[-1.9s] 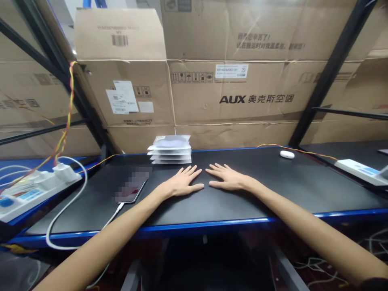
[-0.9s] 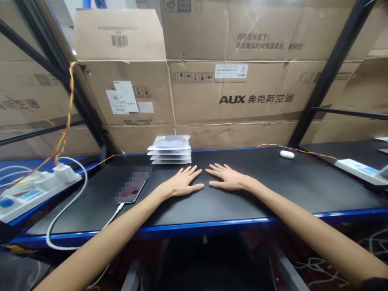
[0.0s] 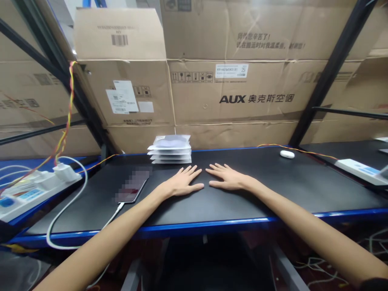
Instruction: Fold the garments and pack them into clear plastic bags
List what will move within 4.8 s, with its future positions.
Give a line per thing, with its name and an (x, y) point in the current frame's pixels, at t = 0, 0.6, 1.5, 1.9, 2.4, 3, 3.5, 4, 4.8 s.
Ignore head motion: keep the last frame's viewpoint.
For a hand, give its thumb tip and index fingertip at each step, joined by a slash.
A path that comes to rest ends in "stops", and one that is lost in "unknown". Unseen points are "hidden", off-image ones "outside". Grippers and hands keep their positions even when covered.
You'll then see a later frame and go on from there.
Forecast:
frosted plastic zip bag: (172, 141) (172, 141) (172, 141) (172, 141) (172, 141) (173, 141) (207, 175) (210, 167) (212, 168)

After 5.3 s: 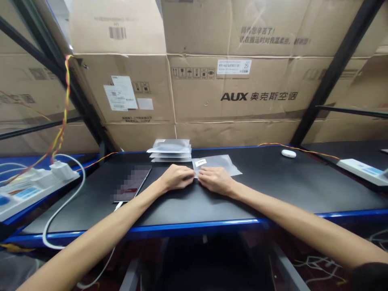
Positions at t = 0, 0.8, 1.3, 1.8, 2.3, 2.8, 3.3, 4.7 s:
frosted plastic zip bag: (215, 167) (208, 165) (208, 166) (208, 164) (210, 162) (213, 155) stops
navy blue underwear: hidden hidden hidden (211, 178) (214, 188) (215, 182) (208, 179) (212, 176)
left hand: (192, 177)/(194, 179) (182, 172)/(188, 171) (202, 177)/(209, 165) (201, 175)/(209, 175) (197, 184)/(209, 188) (202, 182)/(210, 181) (192, 181)/(204, 174) (206, 171)/(206, 169)
right hand: (199, 180)/(199, 183) (231, 178)/(228, 179) (224, 184)/(219, 182) (230, 175)/(229, 179) (228, 176)/(222, 169) (224, 163)/(220, 160) (216, 191)/(209, 180) (221, 181)/(216, 169)

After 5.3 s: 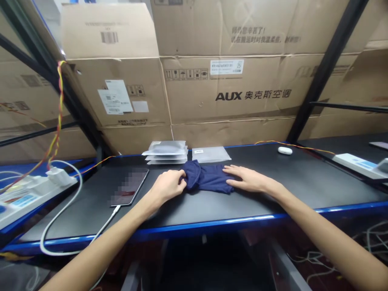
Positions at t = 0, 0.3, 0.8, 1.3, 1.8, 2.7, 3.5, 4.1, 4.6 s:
navy blue underwear: (209, 177) (210, 177) (203, 176) (202, 178) (201, 177) (205, 188) (205, 191) (203, 196) (203, 196)
left hand: (182, 181)/(184, 179) (201, 185)/(197, 178) (165, 171)/(167, 167) (176, 174)/(179, 170) (177, 174)/(176, 174) (186, 175)/(194, 171) (189, 164)/(189, 166) (198, 186)/(202, 170) (194, 178)/(198, 169)
right hand: (228, 183)/(222, 170) (229, 182)/(224, 170) (234, 182)/(228, 169) (235, 180)/(229, 173) (239, 172)/(238, 173) (236, 177)/(226, 172) (227, 162)/(227, 163) (211, 185)/(205, 170) (211, 186)/(205, 171)

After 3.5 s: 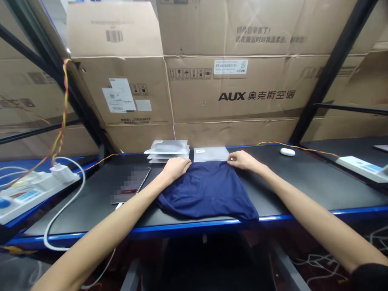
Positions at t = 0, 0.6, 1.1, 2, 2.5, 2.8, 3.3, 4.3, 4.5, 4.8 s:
frosted plastic zip bag: (169, 146) (169, 146) (169, 146) (169, 146) (177, 144) (211, 167) (210, 171) (216, 169) stops
left hand: (191, 164)/(191, 165) (200, 185)/(203, 170) (196, 178)/(200, 169) (164, 159)/(172, 144) (171, 150)/(177, 141) (201, 173)/(212, 166) (181, 177)/(201, 165) (192, 175)/(192, 176) stops
right hand: (229, 162)/(229, 163) (212, 186)/(206, 170) (213, 186)/(207, 171) (213, 186)/(207, 171) (215, 181)/(210, 169) (227, 165)/(221, 162) (222, 169)/(217, 163) (197, 181)/(195, 182) (198, 180)/(197, 180) (198, 179)/(198, 180)

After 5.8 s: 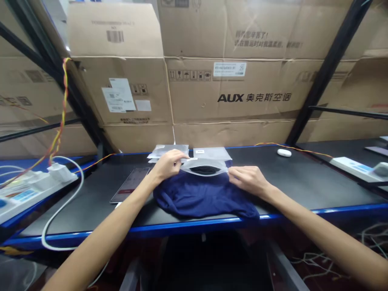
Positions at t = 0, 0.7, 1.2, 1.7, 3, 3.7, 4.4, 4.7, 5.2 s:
frosted plastic zip bag: (205, 166) (206, 167) (208, 165) (207, 165) (209, 153) stops
black underwear: (205, 170) (205, 176) (206, 173) (208, 189) (210, 175) (211, 174) (226, 173) (224, 175) (211, 177)
left hand: (181, 162)/(190, 163) (208, 182)/(209, 170) (194, 175)/(206, 174) (191, 193)/(205, 193) (200, 181)/(207, 171) (197, 179)/(205, 175) (232, 180)/(224, 175) (218, 166)/(219, 161) (190, 180)/(192, 170)
right hand: (230, 173)/(230, 175) (224, 182)/(223, 182) (229, 176)/(229, 178) (226, 177)/(216, 174) (226, 178)/(219, 171) (232, 181)/(224, 171) (236, 171)/(226, 167) (234, 180)/(225, 171) (235, 179)/(226, 172)

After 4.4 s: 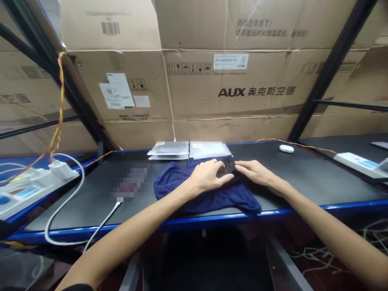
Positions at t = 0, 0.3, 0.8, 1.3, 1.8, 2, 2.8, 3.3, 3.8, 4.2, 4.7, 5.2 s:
black underwear: (226, 170) (223, 172) (211, 174) (213, 174) (201, 175) (202, 175) (204, 176) (206, 183) stops
left hand: (232, 176)/(224, 172) (218, 162)/(218, 157) (190, 176)/(191, 167) (205, 174)/(204, 174) (158, 175)/(161, 174) (162, 171)/(165, 167) (171, 181)/(176, 180) (187, 177)/(187, 179) (196, 156)/(196, 157) (196, 158)/(194, 154) (198, 183)/(200, 169) unknown
right hand: (236, 168)/(226, 163) (234, 176)/(225, 168) (235, 175)/(226, 169) (235, 175)/(227, 169) (235, 175)/(227, 169) (235, 176)/(227, 169) (246, 174)/(243, 174) (241, 180)/(238, 181) (233, 158)/(232, 160) (229, 160)/(231, 157) (217, 177)/(211, 166) (216, 187)/(209, 171)

